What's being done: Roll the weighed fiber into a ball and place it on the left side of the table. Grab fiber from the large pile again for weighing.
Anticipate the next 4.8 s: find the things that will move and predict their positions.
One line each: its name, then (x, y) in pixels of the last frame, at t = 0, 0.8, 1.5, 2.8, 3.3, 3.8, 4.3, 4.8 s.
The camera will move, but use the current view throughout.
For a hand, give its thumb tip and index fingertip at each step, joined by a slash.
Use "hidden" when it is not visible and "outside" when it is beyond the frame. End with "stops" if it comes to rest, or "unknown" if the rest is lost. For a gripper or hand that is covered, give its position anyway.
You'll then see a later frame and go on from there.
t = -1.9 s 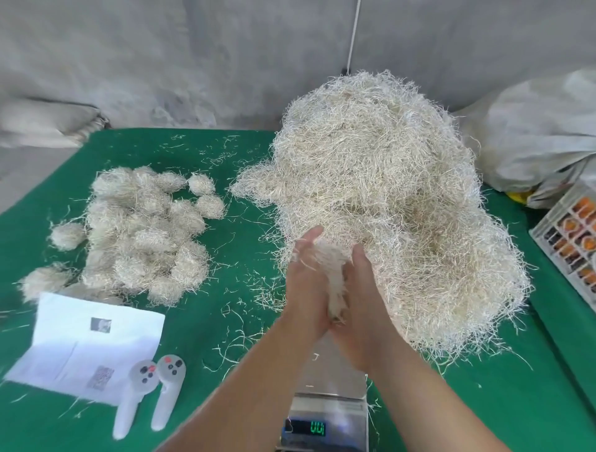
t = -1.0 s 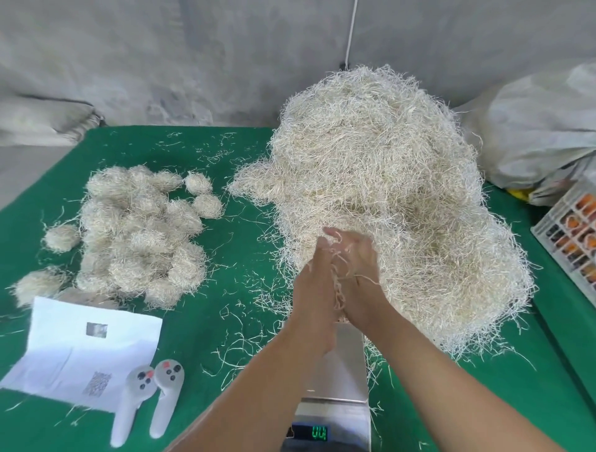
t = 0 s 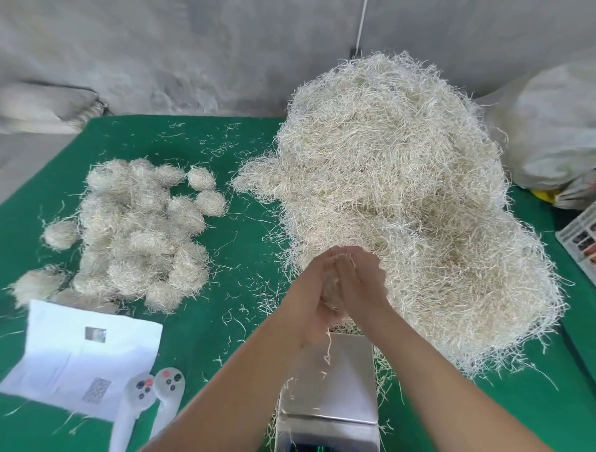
pale fiber bundle: hidden hidden hidden (354, 231) (314, 223) (292, 189) (326, 202) (337, 214)
left hand: (348, 260)/(355, 255) (202, 243)/(189, 214) (313, 254)/(299, 227) (344, 237)/(348, 241) (271, 217)/(276, 211) (299, 203)/(290, 213) (317, 218)/(327, 218) (310, 256)/(317, 259)
right hand: (344, 253)/(332, 259) (335, 270)/(332, 259) (391, 276)/(392, 260) (396, 266)/(395, 238) (431, 263)/(438, 251) (408, 282)/(407, 236) (395, 214)/(386, 213) (372, 225)/(363, 213)

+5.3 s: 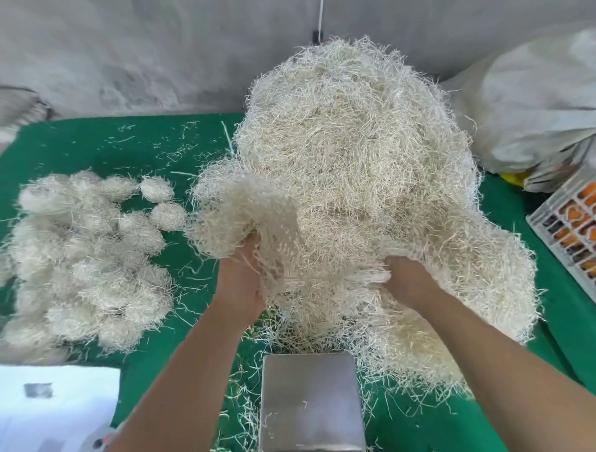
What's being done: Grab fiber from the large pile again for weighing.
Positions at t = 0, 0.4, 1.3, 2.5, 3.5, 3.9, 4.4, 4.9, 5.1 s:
pale fiber bundle: (244, 222) (270, 277) (310, 353) (314, 403) stops
small tuft of pale fiber: hidden hidden hidden hidden (396, 259) (341, 277) (327, 271) (296, 254) (251, 270)
left hand: (251, 261)/(242, 255) (258, 305)/(261, 304) (273, 321)/(269, 320) (285, 405)/(287, 367) (283, 342)/(276, 305) (358, 299)/(345, 260) (307, 251)/(313, 242) (240, 239)/(252, 232) (197, 257)/(204, 262)
right hand: (387, 284)/(382, 264) (382, 266)/(393, 228) (311, 361)/(323, 319) (314, 412)/(311, 357) (400, 275)/(415, 261) (351, 279)/(349, 274) (345, 296)/(348, 263) (400, 259)/(404, 256) (430, 254)/(430, 244)

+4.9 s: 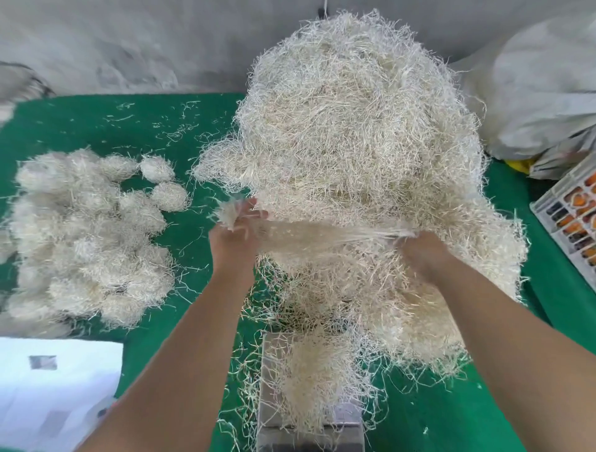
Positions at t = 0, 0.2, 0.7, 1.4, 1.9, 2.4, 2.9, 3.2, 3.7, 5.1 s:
pale fiber bundle: (315, 377) (315, 377) (315, 377) (315, 377) (315, 377) (315, 377) (315, 377) (311, 382) (318, 389) (287, 308)
small tuft of pale fiber: (298, 235) (252, 250) (281, 261) (292, 258) (249, 275) (253, 281) (325, 308) (317, 346) hidden hidden
left hand: (242, 218)/(254, 211) (198, 235)/(206, 241) (248, 181)/(265, 209) (274, 250)/(283, 248) (234, 245)/(227, 259) (223, 254)/(234, 257) (299, 307)/(289, 296) (259, 363)/(244, 332) (307, 362)/(303, 317) (274, 270)/(309, 275)
right hand: (402, 242)/(406, 240) (432, 238)/(432, 228) (332, 298)/(328, 207) (336, 283)/(345, 287) (394, 263)/(387, 269) (383, 274)/(388, 234) (356, 307)/(352, 318) (334, 393)/(338, 327) (330, 368)/(334, 311) (279, 322)/(298, 253)

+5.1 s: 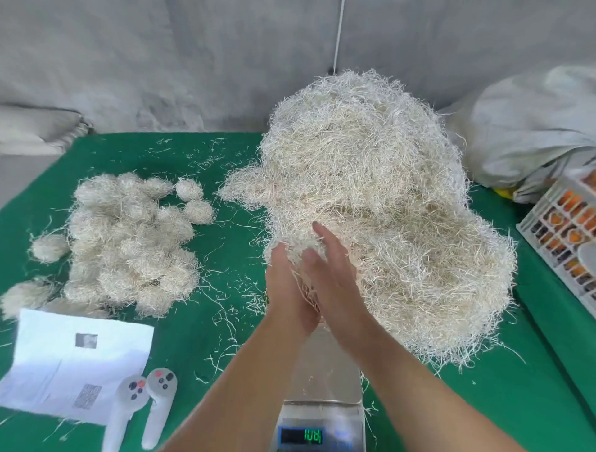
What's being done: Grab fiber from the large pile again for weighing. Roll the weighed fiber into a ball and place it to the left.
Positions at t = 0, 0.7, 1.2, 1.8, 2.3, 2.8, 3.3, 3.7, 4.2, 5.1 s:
pale fiber bundle: (303, 261) (331, 214) (331, 196) (349, 197) (359, 172) (357, 209) (208, 204) hidden hidden hidden
left hand: (292, 241)/(319, 250) (337, 207)/(351, 215) (319, 164)/(332, 187) (324, 153)/(335, 151) (273, 124)/(301, 118) (354, 170)/(361, 171) (225, 202)/(212, 191) (185, 211)/(172, 179) (352, 271)/(347, 241) (315, 198)/(313, 196)
right hand: (299, 252)/(312, 219) (344, 172)/(323, 195) (315, 186)/(332, 159) (360, 140)/(349, 169) (341, 186)/(348, 151) (335, 177)/(329, 195) (290, 218)/(299, 204) (303, 232)/(317, 213) (387, 264)/(388, 262) (396, 280)/(402, 258)

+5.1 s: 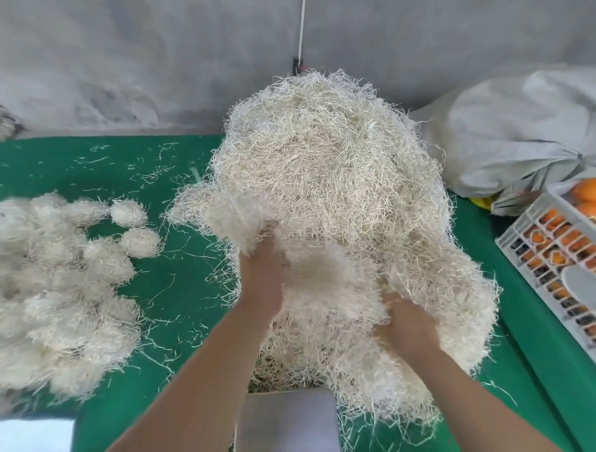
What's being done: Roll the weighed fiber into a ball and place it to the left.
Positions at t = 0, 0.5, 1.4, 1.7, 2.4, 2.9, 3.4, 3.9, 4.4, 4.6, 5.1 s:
pale fiber bundle: (289, 252) (282, 270) (289, 263) (279, 269) (189, 296) (271, 318) (269, 448) outside outside outside (280, 448)
left hand: (277, 245)/(274, 242) (238, 267)/(246, 264) (277, 265)/(295, 272) (288, 309)/(299, 313) (204, 275)/(212, 283) (278, 313)/(291, 305) (212, 415)/(214, 396) outside/(271, 405) outside/(271, 432) outside/(270, 435) outside/(284, 418)
right hand: (378, 328)/(383, 299) (410, 303)/(410, 291) (338, 253)/(318, 254) (316, 277)/(298, 238) (383, 270)/(404, 263) (269, 371)/(288, 302) (295, 447)/(295, 411) outside/(303, 390) outside/(295, 418) outside/(297, 420) outside/(281, 435)

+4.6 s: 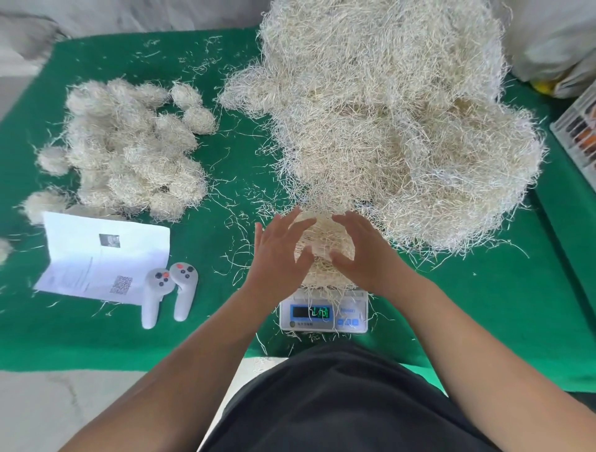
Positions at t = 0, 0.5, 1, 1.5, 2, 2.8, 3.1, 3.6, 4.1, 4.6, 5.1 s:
pale fiber bundle: (324, 252) (320, 236) (321, 178) (322, 142) (321, 132) (348, 113) (329, 116) (336, 123) (342, 132) (289, 111) hidden
left hand: (308, 244)/(314, 216) (341, 244)/(323, 219) (311, 143)/(323, 156) (336, 113)/(349, 133) (309, 105)/(315, 98) (346, 64)/(371, 95) (334, 102)/(344, 116) (329, 63)/(317, 45) (340, 99)/(364, 120) (303, 137)/(284, 106) (201, 153)/(167, 105)
right hand: (330, 254)/(334, 213) (327, 254)/(320, 237) (311, 170)/(306, 153) (321, 121)/(321, 135) (331, 92)/(303, 117) (346, 71)/(350, 54) (323, 89)/(337, 73) (340, 100)/(323, 95) (348, 96)/(338, 100) (301, 111)/(313, 88) (338, 164)/(349, 138)

